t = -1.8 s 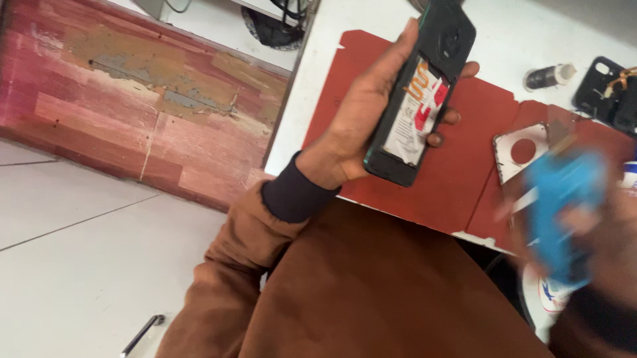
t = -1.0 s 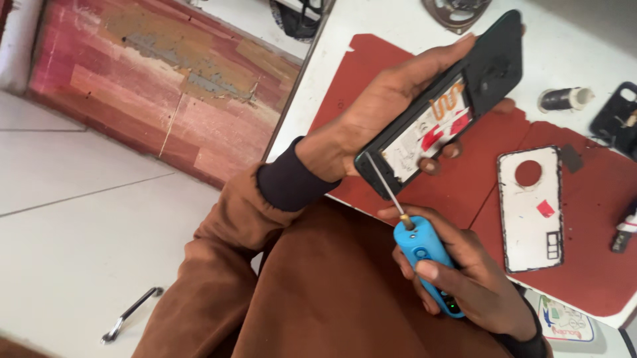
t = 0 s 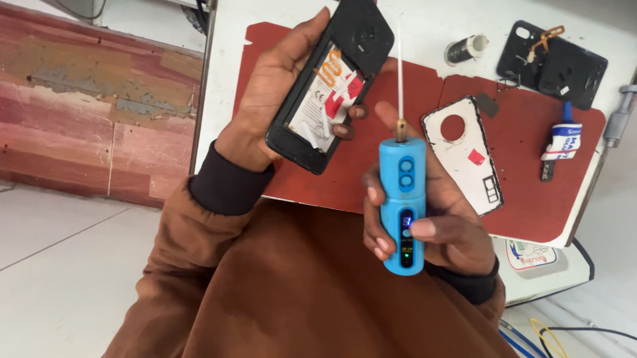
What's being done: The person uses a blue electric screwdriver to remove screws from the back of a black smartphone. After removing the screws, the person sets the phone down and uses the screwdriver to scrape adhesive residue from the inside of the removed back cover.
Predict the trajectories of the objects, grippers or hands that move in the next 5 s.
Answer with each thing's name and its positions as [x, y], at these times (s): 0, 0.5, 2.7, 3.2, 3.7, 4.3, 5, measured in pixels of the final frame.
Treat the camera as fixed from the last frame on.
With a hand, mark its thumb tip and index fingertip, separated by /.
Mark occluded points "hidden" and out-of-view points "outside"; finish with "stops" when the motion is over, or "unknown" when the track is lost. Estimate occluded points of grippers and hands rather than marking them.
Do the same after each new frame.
black smartphone with exposed battery: [331, 85] [337, 90] [367, 101] stops
blue electric screwdriver: [403, 197] [404, 200] [432, 186] [457, 175] [466, 149] [517, 110] [512, 114]
white charging cable: [88, 18] [88, 18] [88, 18] [88, 18] [179, 42] [301, 75] [286, 70]
right hand: [415, 232]/[386, 113] [406, 237]/[392, 109] [443, 230]/[423, 93] [469, 212]/[453, 80] [516, 144]/[498, 82] [568, 117]/[576, 87] [567, 125]/[583, 82]

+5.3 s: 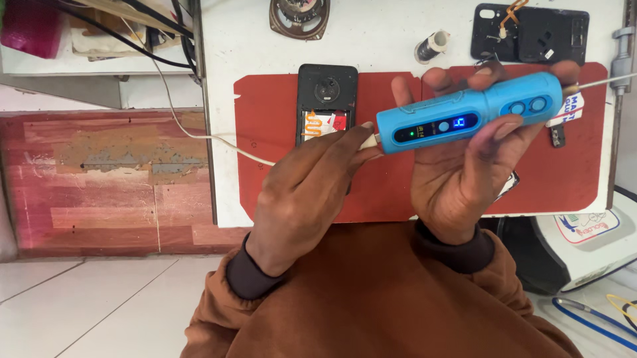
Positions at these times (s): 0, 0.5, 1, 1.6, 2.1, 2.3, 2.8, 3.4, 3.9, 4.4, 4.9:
black smartphone with exposed battery: [327, 117] [327, 117] [325, 132] [332, 132] [330, 133] [324, 119] [310, 117] [306, 117] [305, 112] [306, 122] [296, 135]
blue electric screwdriver: [472, 112] [452, 116] [367, 199] [356, 196] [355, 198] [407, 183] [365, 249] [356, 244] [354, 243] [350, 249] [361, 233]
white charging cable: [197, 137] [197, 139] [201, 175] [201, 187] [205, 193] [257, 227] [277, 210] [272, 211] [270, 209] [276, 212] [296, 228]
left hand: [355, 156]/[361, 124] [375, 172]/[367, 140] [321, 119]/[289, 73] [333, 101]/[317, 65] [297, 108]/[329, 76] [270, 86]/[316, 66] [267, 77]/[322, 67] [269, 78]/[312, 54] [272, 81]/[311, 52] [272, 81]/[317, 50] [260, 84]/[318, 66]
right hand: [500, 122]/[560, 68] [477, 129]/[524, 65] [371, 191]/[378, 138] [356, 189]/[357, 138] [355, 193]/[364, 138] [409, 187]/[399, 130] [355, 248]/[324, 216] [344, 244]/[321, 215] [341, 245]/[318, 214] [342, 246]/[318, 216] [353, 233]/[328, 202]

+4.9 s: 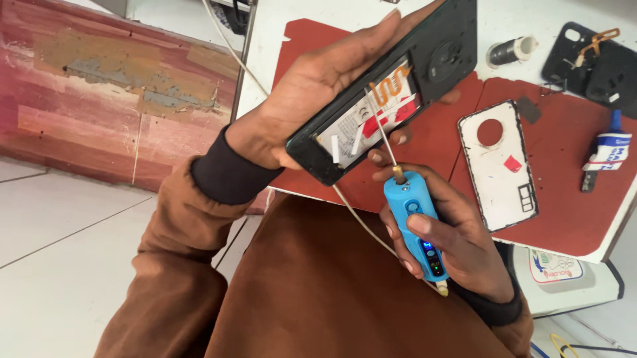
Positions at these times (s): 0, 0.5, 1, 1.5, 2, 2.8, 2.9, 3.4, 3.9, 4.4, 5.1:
black smartphone with exposed battery: [386, 93] [385, 109] [385, 111] [384, 114] [386, 114] [391, 121] [390, 123] [388, 126] [380, 126] [385, 121] [385, 96]
blue electric screwdriver: [414, 221] [415, 224] [417, 223] [418, 223] [416, 223] [427, 213] [428, 214] [425, 218] [436, 212] [437, 220] [414, 224]
white charging cable: [341, 196] [348, 196] [354, 193] [355, 194] [358, 195] [359, 198] [361, 200] [378, 214] [376, 209] [373, 199] [294, 90]
left hand: [378, 16]/[440, 18] [385, 38]/[445, 37] [398, 53]/[441, 117] [393, 56]/[447, 95] [388, 56]/[434, 48] [390, 38]/[446, 56] [387, 41]/[447, 60] [382, 45]/[448, 65] [386, 46]/[446, 61] [372, 52]/[422, 47] [333, 48]/[379, 32]
right hand: [411, 219]/[380, 179] [411, 221]/[383, 185] [416, 220]/[385, 187] [418, 217]/[388, 185] [416, 219]/[389, 180] [423, 213]/[400, 176] [422, 213]/[401, 178] [422, 216]/[400, 184] [435, 209]/[412, 173] [435, 225]/[411, 184] [411, 226]/[376, 187]

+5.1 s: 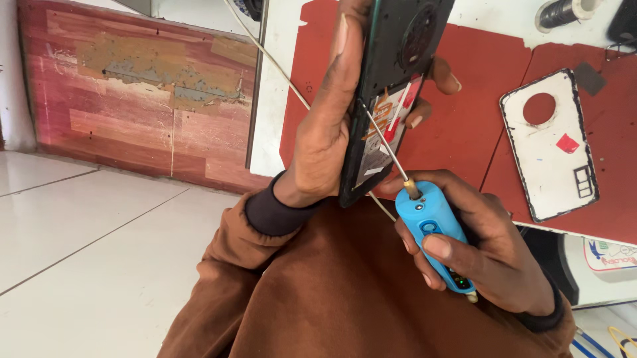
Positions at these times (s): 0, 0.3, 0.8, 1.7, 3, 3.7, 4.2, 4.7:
black smartphone with exposed battery: [393, 94] [392, 96] [391, 93] [407, 89] [422, 92] [423, 116] [391, 158] [382, 158]
blue electric screwdriver: [433, 231] [432, 233] [427, 231] [429, 228] [432, 228] [463, 219] [455, 208] [450, 201]
white charging cable: [297, 93] [295, 95] [296, 97] [301, 105] [312, 124] [305, 112] [304, 100] [300, 98]
left hand: [331, 48]/[384, 21] [325, 65]/[374, 19] [320, 59]/[373, 15] [337, 59]/[403, 31] [355, 76]/[423, 29] [345, 69]/[448, 13] [411, 117]/[446, 95] [413, 114]/[436, 102]
right hand: [429, 234]/[391, 189] [427, 234]/[388, 192] [428, 231]/[388, 195] [430, 228]/[390, 192] [431, 228]/[394, 196] [460, 224]/[425, 181] [438, 214]/[427, 175] [433, 208]/[427, 166]

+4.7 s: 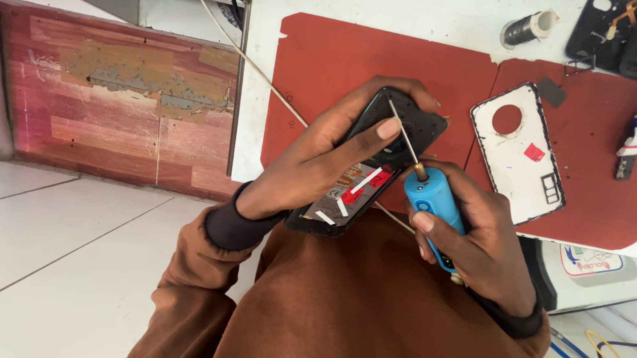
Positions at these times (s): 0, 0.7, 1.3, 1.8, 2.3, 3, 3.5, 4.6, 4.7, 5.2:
black smartphone with exposed battery: [366, 166] [354, 168] [332, 182] [329, 181] [326, 184] [337, 175] [333, 180] [339, 161] stops
blue electric screwdriver: [434, 207] [436, 209] [432, 211] [430, 212] [426, 215] [425, 209] [427, 217] [420, 210] [422, 208] [432, 206]
white charging cable: [289, 106] [282, 96] [293, 93] [290, 93] [293, 95] [290, 95] [291, 93] [285, 85] stops
left hand: [394, 125]/[418, 113] [385, 126]/[407, 120] [384, 158]/[416, 131] [381, 156]/[409, 130] [374, 167]/[406, 138] [384, 150]/[414, 127] [376, 171]/[409, 137] [357, 114]/[396, 113] [356, 114]/[395, 109] [357, 122]/[397, 103]
right hand: [418, 214]/[412, 173] [417, 217]/[415, 178] [415, 231]/[409, 198] [412, 224]/[407, 191] [408, 231]/[402, 196] [408, 216]/[405, 184] [416, 229]/[405, 194] [403, 216]/[399, 183] [404, 215]/[401, 182] [415, 212]/[412, 175]

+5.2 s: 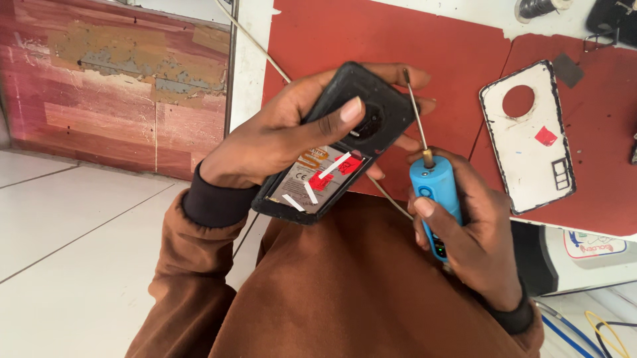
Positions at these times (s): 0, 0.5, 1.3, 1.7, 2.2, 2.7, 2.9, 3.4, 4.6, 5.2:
black smartphone with exposed battery: [335, 147] [354, 145] [370, 139] [372, 139] [342, 164] [324, 167] [326, 169] [327, 165] [325, 158] [333, 157]
blue electric screwdriver: [436, 195] [428, 194] [429, 192] [429, 192] [439, 190] [438, 188] [437, 188] [436, 186] [431, 185] [431, 181]
left hand: [356, 107]/[399, 85] [387, 111]/[415, 89] [393, 94]/[417, 81] [399, 96]/[414, 77] [394, 136]/[405, 126] [386, 140]/[404, 135] [387, 141]/[407, 137] [384, 134]/[400, 130] [380, 128]/[402, 119] [384, 126]/[403, 119]
right hand: [418, 201]/[415, 162] [409, 205]/[406, 167] [410, 198]/[411, 161] [409, 198]/[410, 162] [412, 195]/[427, 158] [414, 195]/[428, 158] [412, 193]/[427, 155] [413, 192]/[427, 156] [409, 190]/[423, 155] [409, 188]/[425, 152]

